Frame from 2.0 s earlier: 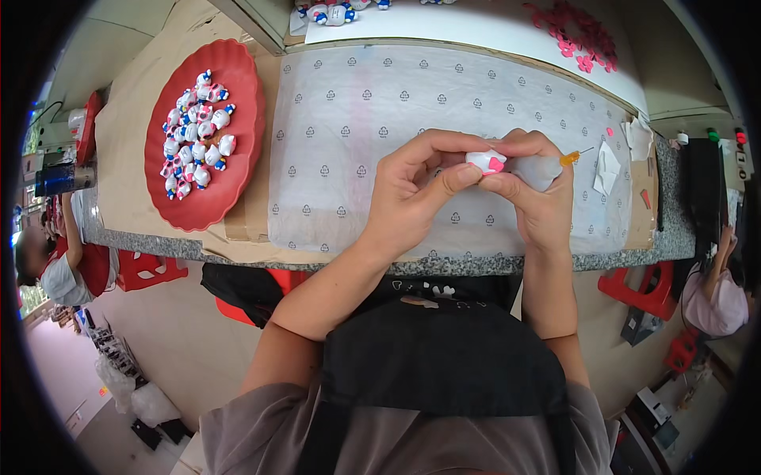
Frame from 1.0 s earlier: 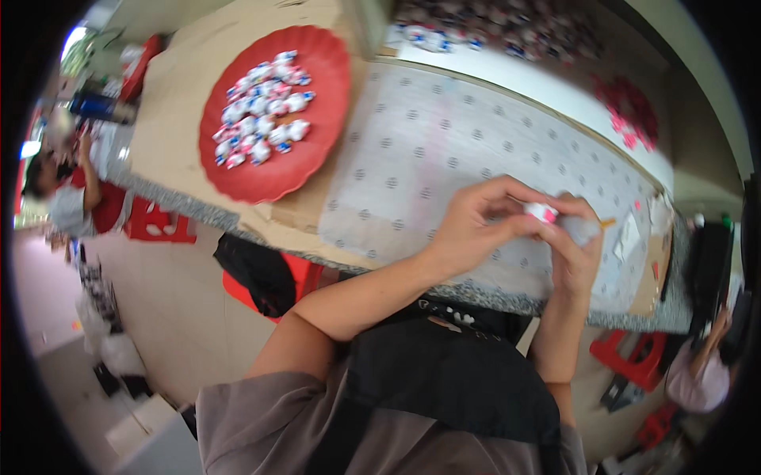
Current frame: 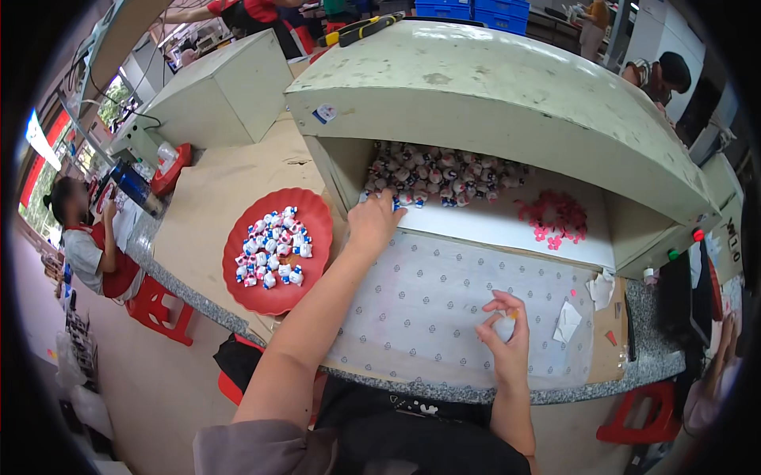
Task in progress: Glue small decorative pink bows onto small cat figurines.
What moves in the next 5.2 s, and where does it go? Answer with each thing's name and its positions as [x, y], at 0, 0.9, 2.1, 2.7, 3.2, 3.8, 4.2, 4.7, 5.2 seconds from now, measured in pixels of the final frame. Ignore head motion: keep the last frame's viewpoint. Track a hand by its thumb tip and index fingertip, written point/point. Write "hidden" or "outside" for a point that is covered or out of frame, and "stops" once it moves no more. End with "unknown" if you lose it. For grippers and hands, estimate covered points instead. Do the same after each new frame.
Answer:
translucent glue bottle with orange needle tip: [504, 327] [521, 328] [507, 335] [502, 337] [505, 337] [509, 338] [533, 331] [516, 220] [515, 257]
white cat figurine: hidden [461, 282] [462, 287] [463, 291] [462, 290] [463, 290] [455, 280] [447, 278] [436, 271]
left hand: [404, 210]/[386, 199] [461, 304]/[462, 271] [464, 310]/[466, 277] [464, 316]/[468, 283] [466, 314]/[469, 283] [462, 312]/[466, 281] [449, 300]/[447, 269] [438, 294]/[434, 264] [431, 287]/[425, 256]
right hand: [479, 328]/[496, 296] [500, 333]/[535, 321] [481, 342]/[518, 330] [478, 344]/[513, 331] [479, 344]/[515, 331] [481, 343]/[517, 330] [510, 337]/[544, 319] [527, 228]/[523, 220] [526, 255]/[523, 248]

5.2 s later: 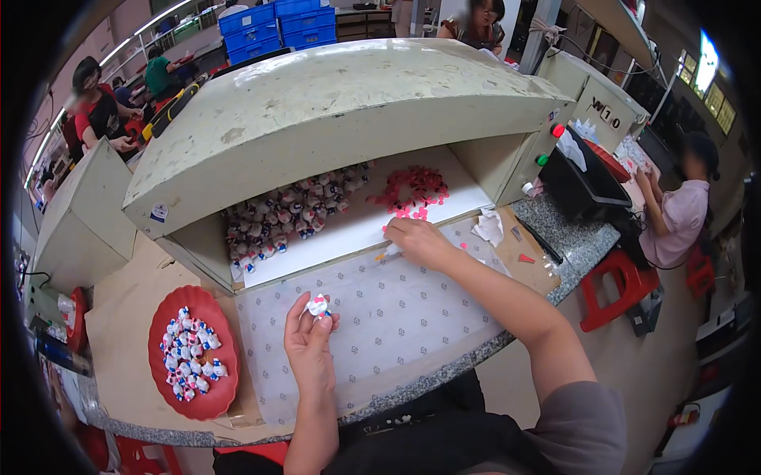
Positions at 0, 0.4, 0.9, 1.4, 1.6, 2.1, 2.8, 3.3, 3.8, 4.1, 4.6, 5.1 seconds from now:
translucent glue bottle with orange needle tip: [394, 249] [430, 273] [397, 299] [395, 307] [395, 308] [403, 305] [405, 306] [428, 288] [418, 294] [421, 288] [413, 281] [416, 318]
white cat figurine: [319, 306] [358, 295] [373, 305] [378, 308] [384, 313] [386, 310] [385, 310] [162, 334] stops
white cat figurine: hidden hidden hidden hidden hidden hidden hidden hidden [305, 214] [323, 261] [345, 312] [348, 310]
small pink bow: [388, 229] [387, 284] [359, 315] [366, 318] [370, 322] [373, 318] hidden hidden hidden hidden hidden hidden
left hand: [329, 319]/[310, 296] [355, 314]/[337, 286] [363, 324]/[351, 297] [361, 324]/[352, 302] [364, 330]/[358, 309] [366, 324]/[361, 303] [370, 329]/[366, 312] [297, 243]/[299, 224] [312, 214]/[307, 203] [328, 268]/[319, 253] [340, 315]/[340, 293] [356, 321]/[343, 297]
right hand: [403, 242]/[396, 237] [392, 284]/[396, 277] [368, 314]/[372, 306] [369, 324]/[369, 301] [371, 330]/[364, 306] [376, 324]/[370, 305] [382, 326]/[375, 307] [398, 307]/[400, 258] [394, 310]/[395, 265] [414, 304]/[410, 271] [414, 292]/[414, 268] [398, 337]/[422, 304]

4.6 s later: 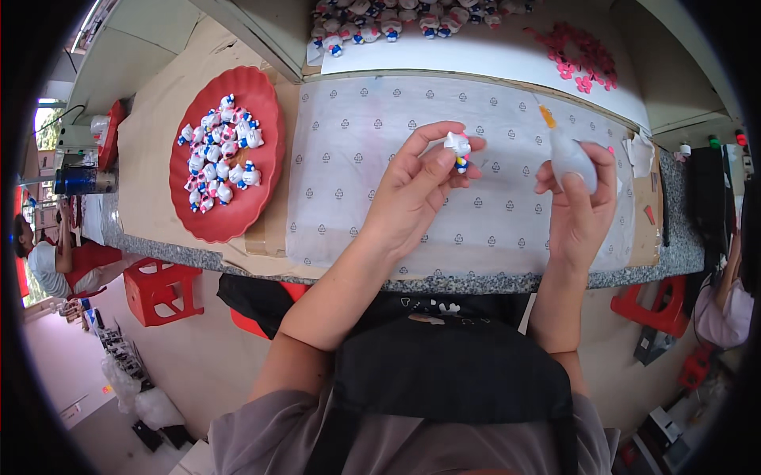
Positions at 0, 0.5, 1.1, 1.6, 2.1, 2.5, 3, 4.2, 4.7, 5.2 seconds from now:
translucent glue bottle with orange needle tip: [571, 160] [561, 215] [547, 221] [550, 220] [546, 223] [539, 223] [602, 188] [564, 170] [551, 185] [543, 183]
white cat figurine: [458, 150] [464, 149] [467, 153] [468, 154] [473, 157] [473, 158] [452, 153] hidden [440, 157] [470, 159]
small pink bow: hidden hidden hidden hidden hidden hidden hidden [515, 160] [498, 177] [478, 177]
left hand: [452, 150]/[459, 121] [470, 170]/[462, 128] [472, 174]/[463, 131] [471, 175]/[465, 132] [477, 180]/[471, 137] [477, 183]/[471, 138] [459, 175]/[449, 131] unknown
right hand: [568, 176]/[578, 145] [523, 226]/[577, 200] [504, 233]/[558, 207] [512, 230]/[562, 208] [502, 230]/[559, 208] [498, 230]/[550, 209] [579, 190]/[610, 161] [523, 166]/[528, 160] [508, 188]/[518, 178] [493, 182]/[501, 173]

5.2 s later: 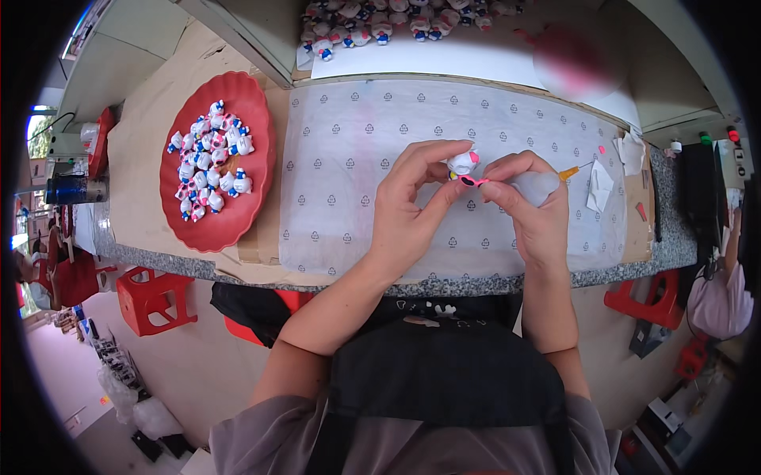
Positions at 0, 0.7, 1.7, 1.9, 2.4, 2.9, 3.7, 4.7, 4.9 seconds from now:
translucent glue bottle with orange needle tip: [536, 186] [527, 193] [529, 192] [543, 200] [538, 201] [532, 188] [570, 198] [542, 224] [544, 222]
white cat figurine: [463, 164] [475, 176] [476, 178] [491, 185] [387, 177] hidden hidden hidden hidden
small pink bow: [471, 182] [478, 188] [474, 186] [488, 193] hidden hidden hidden hidden hidden
left hand: [460, 187]/[462, 145] [469, 188]/[471, 163] [472, 192]/[475, 162] [487, 199]/[489, 172] [380, 191]/[361, 167] [386, 39]/[386, 22] [460, 174]/[449, 131] [459, 177]/[449, 136] [463, 180]/[453, 138]
right hand: [486, 187]/[494, 178] [478, 196]/[490, 165] [485, 193]/[486, 167] [496, 201]/[501, 176] [489, 210]/[497, 159] [516, 204]/[530, 166] [541, 208]/[583, 187] [506, 232]/[555, 214] [506, 230]/[558, 212]

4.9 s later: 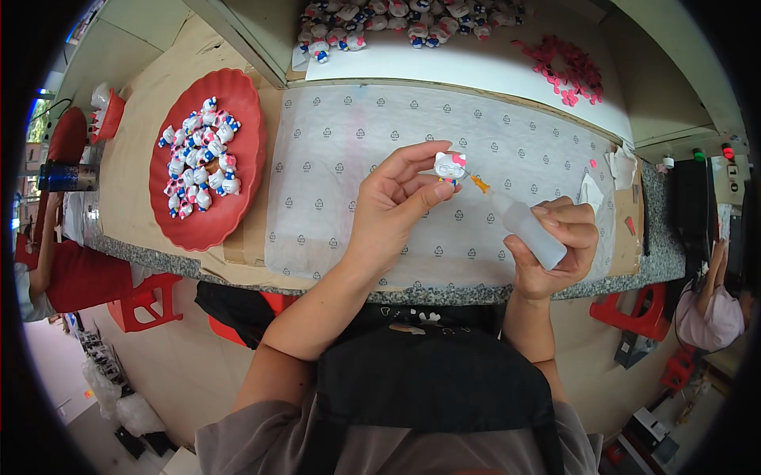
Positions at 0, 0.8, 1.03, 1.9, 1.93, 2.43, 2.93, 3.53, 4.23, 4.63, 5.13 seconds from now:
translucent glue bottle with orange needle tip: [531, 233] [530, 235] [528, 235] [581, 223] [594, 217] [583, 107] [582, 110] [556, 213] [524, 205] [519, 201] [518, 211]
white cat figurine: [449, 167] [453, 169] [451, 171] [427, 162] [428, 162] [432, 166] [441, 166] [448, 165] [457, 180] [460, 183] [469, 202]
small pink bow: hidden hidden hidden hidden hidden hidden hidden [502, 193] [459, 196] [458, 192] [470, 212]
left hand: [452, 189]/[444, 146] [455, 191]/[450, 149] [456, 198]/[452, 152] [433, 184]/[426, 142] [431, 183]/[424, 141] [436, 189]/[429, 146] [443, 190]/[439, 147] [448, 188]/[443, 145] [453, 199]/[459, 161] [458, 199]/[461, 167] [457, 212]/[465, 187]
right hand: [493, 240]/[546, 223] [491, 243]/[544, 226] [488, 242]/[542, 226] [560, 231]/[599, 207] [575, 227]/[608, 202] [573, 108]/[583, 98] [576, 109]/[582, 97] [508, 196]/[518, 185] [475, 200]/[483, 191] [473, 199]/[485, 184] [472, 215]/[478, 182]

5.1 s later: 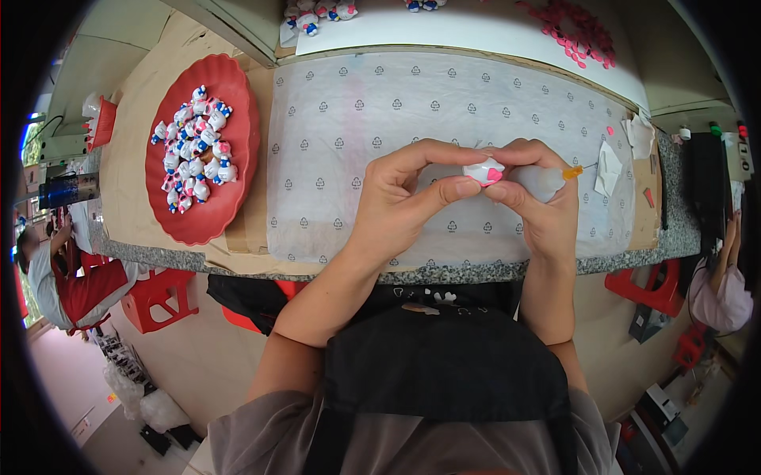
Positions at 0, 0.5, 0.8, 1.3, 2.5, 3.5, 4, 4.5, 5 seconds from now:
translucent glue bottle with orange needle tip: [537, 182] [541, 184] [533, 182] [536, 179] [598, 167] [537, 207] [542, 207] [536, 211] [533, 217]
white cat figurine: [483, 173] [488, 168] [479, 171] [404, 131] [213, 90] stops
white cat figurine: hidden hidden hidden hidden [449, 134] [441, 141] [443, 142] [445, 145] [445, 149]
left hand: [471, 185]/[477, 157] [477, 180]/[484, 148] [470, 183]/[476, 152] [402, 152]/[391, 112] [462, 153]/[455, 112] [450, 165]/[437, 118] [451, 166]/[439, 118] [455, 170]/[443, 121] [455, 172]/[449, 127]
right hand: [487, 187]/[492, 150] [489, 184]/[496, 157] [482, 187]/[490, 153] [487, 175]/[489, 131] [590, 178]/[611, 156] [494, 221]/[553, 195] [498, 217]/[558, 199] [494, 221]/[552, 201] [494, 226]/[548, 205]

